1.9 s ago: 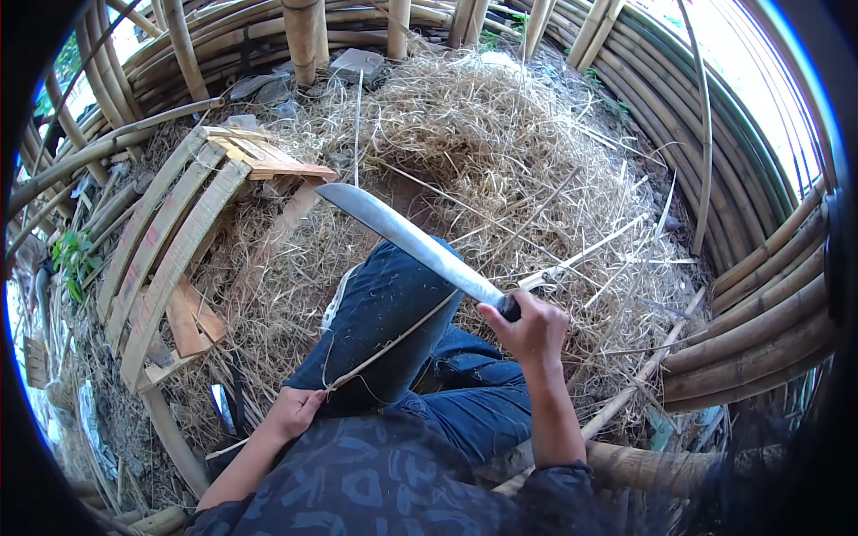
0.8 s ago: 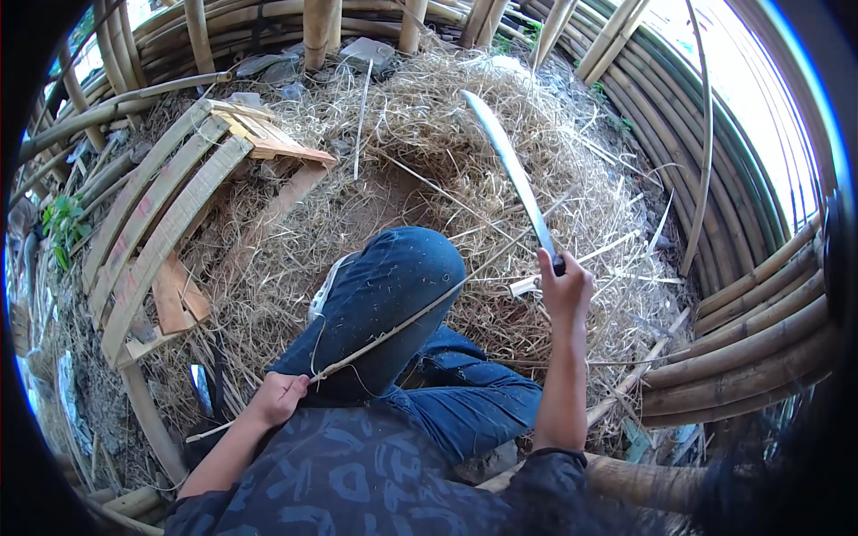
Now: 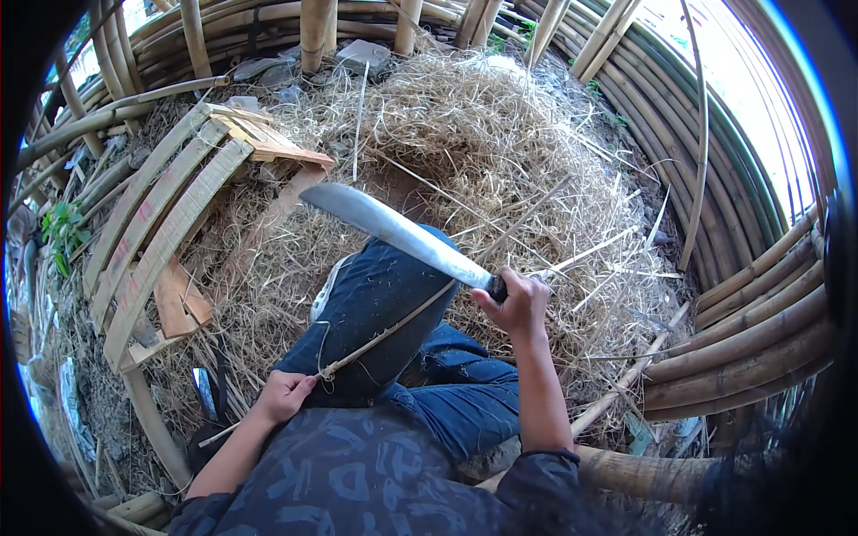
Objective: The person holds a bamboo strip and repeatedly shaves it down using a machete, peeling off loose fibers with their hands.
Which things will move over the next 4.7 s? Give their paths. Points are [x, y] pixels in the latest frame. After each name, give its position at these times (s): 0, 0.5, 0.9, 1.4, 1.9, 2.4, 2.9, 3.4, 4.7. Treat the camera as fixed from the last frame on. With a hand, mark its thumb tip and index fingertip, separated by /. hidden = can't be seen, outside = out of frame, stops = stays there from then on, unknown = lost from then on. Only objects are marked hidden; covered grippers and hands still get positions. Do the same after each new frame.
machete with black handle: [416, 241] [540, 163] [417, 210] [451, 208] [393, 236] [363, 270] [371, 271] [523, 181] [441, 202]
long thin bamboo strip: [418, 311] [423, 310] [422, 300] [420, 298] [425, 299] [430, 291] [412, 306] [419, 304] [420, 301]
right hand: [467, 291]/[502, 288] [542, 227]/[540, 252] [458, 292]/[468, 302] [453, 292]/[451, 309] [423, 328]/[437, 336] [414, 332]/[451, 330] [430, 318]/[475, 320] [537, 259]/[553, 282] [485, 262]/[517, 279]

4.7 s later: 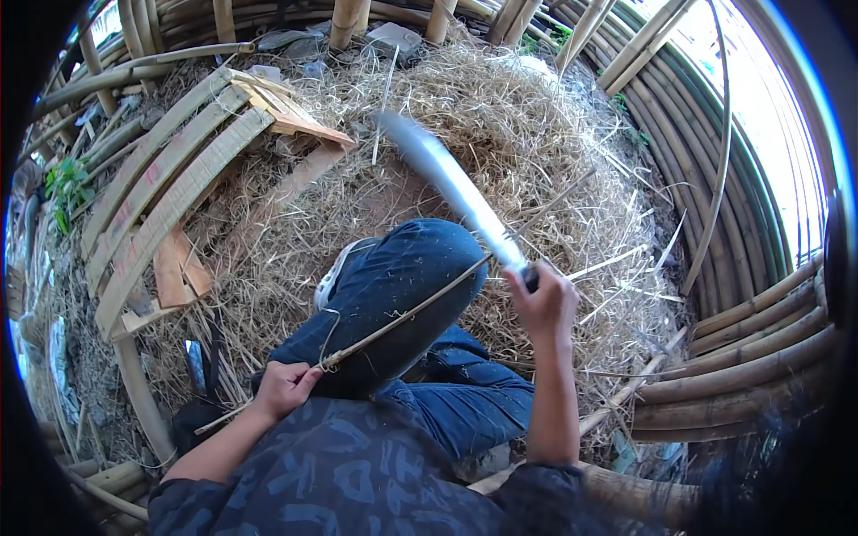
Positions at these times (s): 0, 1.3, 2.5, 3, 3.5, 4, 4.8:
machete with black handle: [468, 201] [406, 241] [496, 173] [513, 162] [535, 150] stops
long thin bamboo strip: [432, 299] [436, 291] [439, 287] [434, 284] [438, 288] [443, 290] [452, 274]
left hand: [319, 371]/[304, 384] [319, 370]/[304, 383] [315, 369]/[299, 384] [313, 368]/[295, 382] [309, 374]/[291, 386] [302, 379]/[285, 392] [300, 379]/[285, 392]
right hand: [506, 269]/[534, 289] [466, 292]/[506, 291] [530, 249]/[543, 266] [543, 234]/[553, 259] [558, 222]/[563, 249] [571, 247]/[571, 260] [574, 243]/[579, 263]

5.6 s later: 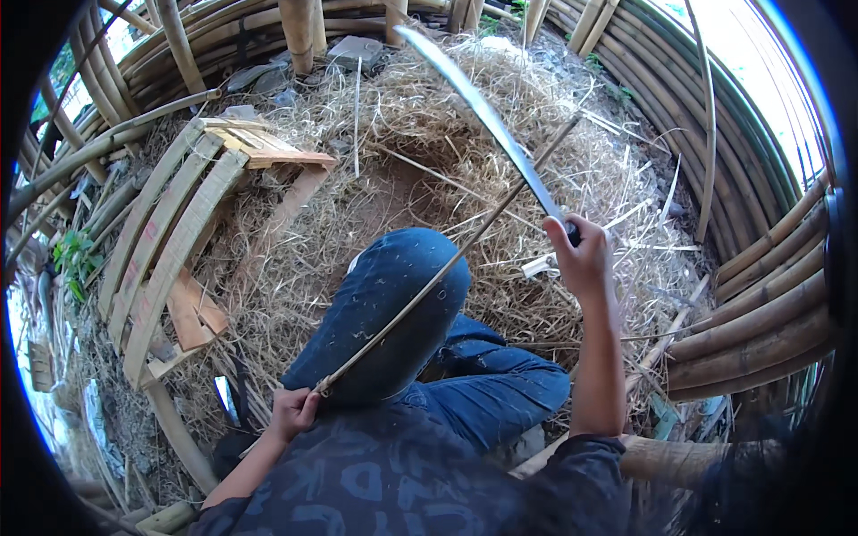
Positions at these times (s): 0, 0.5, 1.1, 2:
machete with black handle: [500, 131] [412, 239] [346, 286] [353, 295]
long thin bamboo strip: [440, 276] [435, 285] [434, 285] [428, 297]
left hand: [315, 395]/[304, 410] [328, 378]/[318, 391] [336, 379]/[319, 400] [343, 375]/[326, 399]
right hand: [544, 221]/[556, 244] [461, 325]/[472, 334] [407, 344]/[444, 334] [416, 334]/[462, 327]

